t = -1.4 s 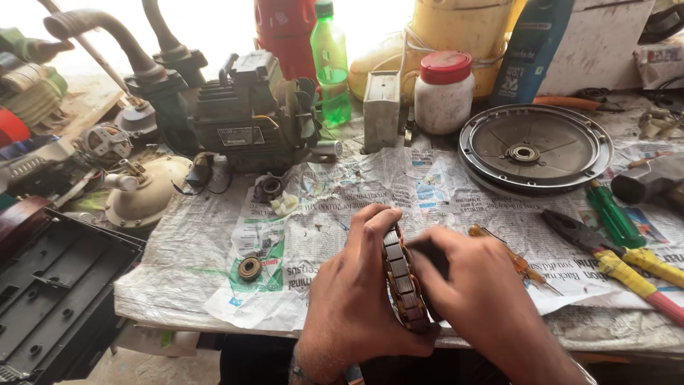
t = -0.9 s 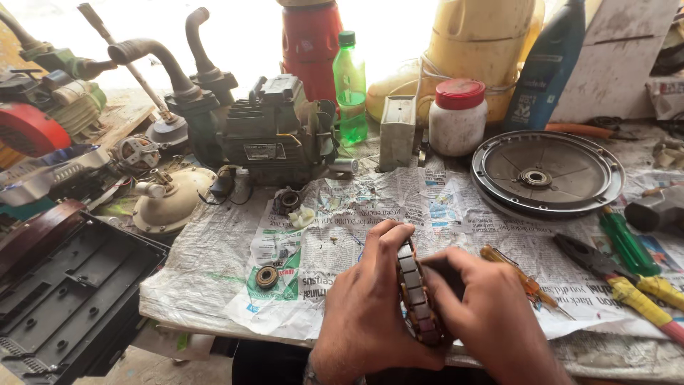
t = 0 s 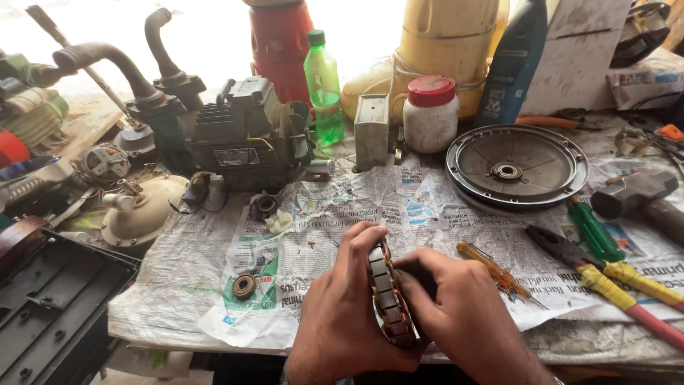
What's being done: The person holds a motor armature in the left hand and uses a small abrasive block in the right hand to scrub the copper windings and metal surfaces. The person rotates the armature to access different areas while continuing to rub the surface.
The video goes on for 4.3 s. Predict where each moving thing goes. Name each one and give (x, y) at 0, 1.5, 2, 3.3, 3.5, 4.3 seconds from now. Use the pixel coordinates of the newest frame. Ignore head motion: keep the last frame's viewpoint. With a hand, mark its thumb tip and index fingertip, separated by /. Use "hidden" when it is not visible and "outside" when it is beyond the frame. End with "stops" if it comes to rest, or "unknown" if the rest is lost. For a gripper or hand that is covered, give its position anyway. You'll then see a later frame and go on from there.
dark brown abrasive pad: (419, 280) (428, 286) (425, 276) (416, 270) (412, 268) (409, 266)
right hand: (394, 271)/(389, 255) (406, 276)/(408, 267) (402, 269)/(404, 273) (392, 265)/(396, 258) stops

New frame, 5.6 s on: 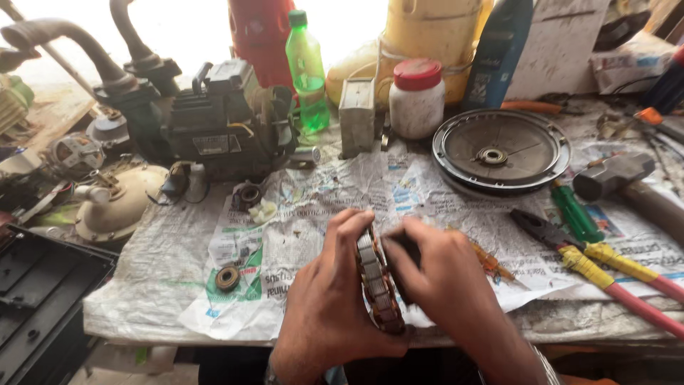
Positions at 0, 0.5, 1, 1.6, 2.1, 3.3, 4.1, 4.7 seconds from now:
dark brown abrasive pad: (404, 252) (404, 249) (408, 274) (400, 260) (405, 261) (397, 255) (400, 270) (398, 270)
left hand: (406, 338)/(368, 212) (405, 340)/(363, 210) (406, 334)/(359, 216) (409, 345)/(363, 224) (403, 344)/(361, 225) (399, 343)/(355, 218) stops
right hand: (388, 247)/(395, 246) (385, 245)/(388, 245) (387, 257)/(388, 249) (383, 253)/(388, 249) (390, 260)/(390, 253) (381, 249)/(393, 251) (383, 253)/(385, 247) (380, 255)/(379, 246)

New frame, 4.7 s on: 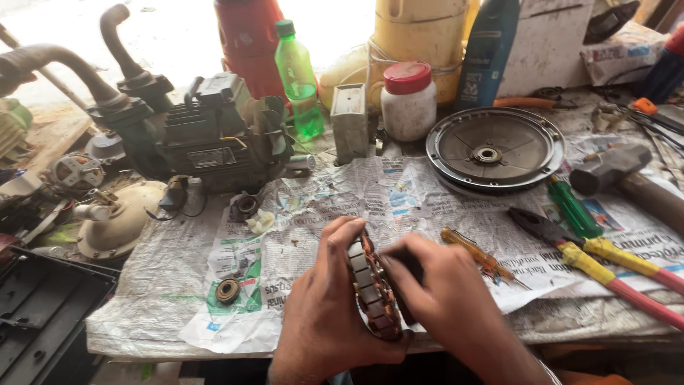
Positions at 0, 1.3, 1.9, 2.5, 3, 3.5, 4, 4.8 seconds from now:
round motor armature with copper windings: (373, 287) (376, 283) (379, 282) (380, 287) (374, 260) (369, 276) (379, 294) (379, 292)
dark brown abrasive pad: (404, 272) (410, 275) (413, 273) (476, 270) (500, 268) (498, 263) (409, 271) (408, 265)
left hand: (401, 342)/(357, 221) (404, 345)/(359, 219) (407, 337)/(360, 217) (425, 357)/(357, 211) (426, 323)/(340, 205) (410, 329)/(339, 211) (416, 348)/(357, 223) (403, 345)/(363, 230)
right hand: (385, 257)/(383, 248) (384, 251)/(383, 239) (400, 266)/(396, 253) (466, 256)/(453, 246) (504, 233)/(482, 232) (496, 245)/(484, 221) (393, 262)/(388, 253) (387, 254)/(389, 246)

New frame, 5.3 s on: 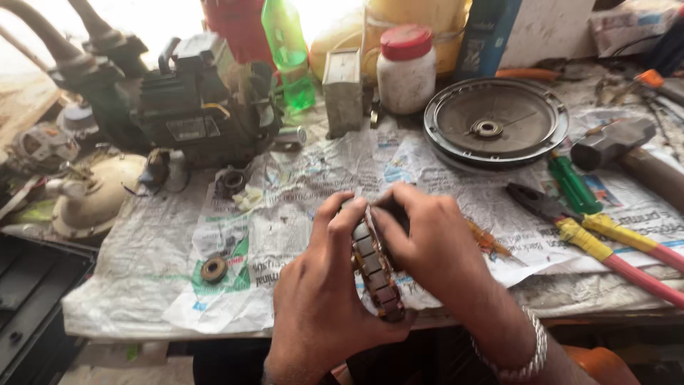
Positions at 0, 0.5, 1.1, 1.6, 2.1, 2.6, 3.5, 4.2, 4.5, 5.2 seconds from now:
dark brown abrasive pad: (394, 221) (401, 233) (405, 233) (387, 210) (402, 225) (391, 217) (384, 204) (381, 213) (379, 211) (456, 249)
right hand: (379, 222)/(388, 218) (381, 225)/(385, 214) (378, 217)/(386, 209) (371, 209)/(382, 208) (376, 215)/(387, 211) (374, 208)/(383, 207) (375, 210)/(383, 212) (366, 206)/(374, 202) (364, 206)/(372, 204) (435, 241)/(431, 231)

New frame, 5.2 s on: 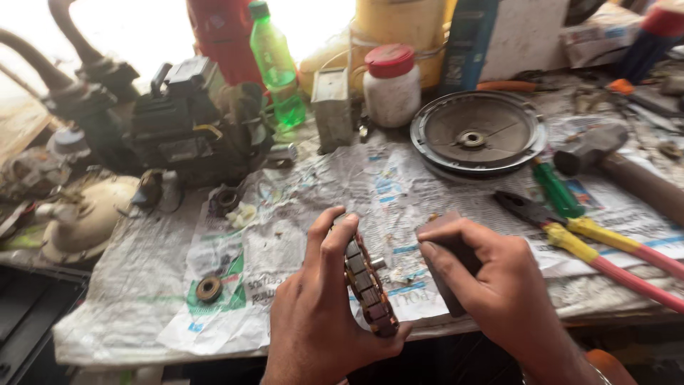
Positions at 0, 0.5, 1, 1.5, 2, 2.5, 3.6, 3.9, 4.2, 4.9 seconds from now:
dark brown abrasive pad: (450, 260) (418, 266) (419, 269) (415, 283) (417, 285) (416, 286) (493, 242) (496, 238) (493, 241) (487, 236)
left hand: (404, 329)/(348, 220) (408, 337)/(348, 226) (414, 341)/(350, 232) (415, 353)/(355, 233) (415, 354)/(353, 233) (412, 356)/(352, 236) (398, 340)/(316, 211) (394, 329)/(330, 220) (395, 317)/(334, 217) (404, 326)/(321, 213)
right hand: (429, 253)/(425, 244) (395, 288)/(396, 268) (395, 292)/(398, 268) (394, 302)/(386, 278) (399, 298)/(393, 281) (398, 302)/(389, 277) (508, 211)/(484, 208) (491, 211)/(472, 212) (486, 216)/(478, 224) (484, 218)/(484, 231)

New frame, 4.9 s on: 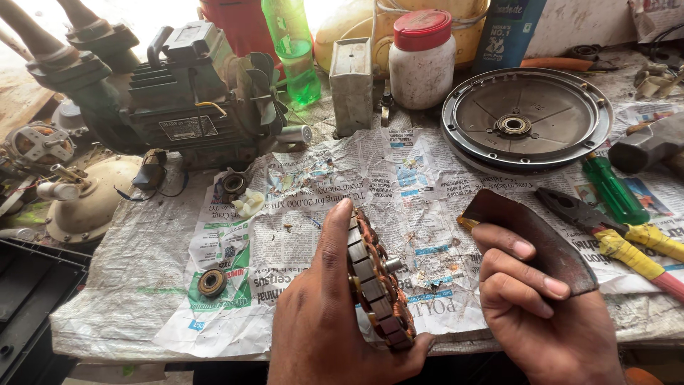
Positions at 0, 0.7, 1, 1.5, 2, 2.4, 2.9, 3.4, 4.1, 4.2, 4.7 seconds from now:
dark brown abrasive pad: (530, 240) (486, 266) (451, 281) (437, 289) (432, 274) (425, 272) (424, 270) (423, 273) (421, 273) (413, 267) (454, 276)
left hand: (424, 337)/(333, 204) (422, 332)/(339, 197) (423, 334)/(346, 199) (441, 349)/(341, 206) (421, 338)/(351, 214) (416, 337)/(353, 218) (420, 334)/(354, 210) (416, 335)/(352, 207) (412, 339)/(350, 209) (418, 337)/(349, 208) (421, 335)/(342, 208)
right hand: (527, 217)/(527, 233) (488, 255)/(483, 205) (440, 277)/(439, 224) (418, 274)/(411, 262) (408, 271)/(401, 254) (404, 259)/(405, 249) (399, 261)/(393, 249) (402, 277)/(392, 250) (381, 257)/(373, 232) (393, 256)/(385, 243) (450, 259)/(434, 240)

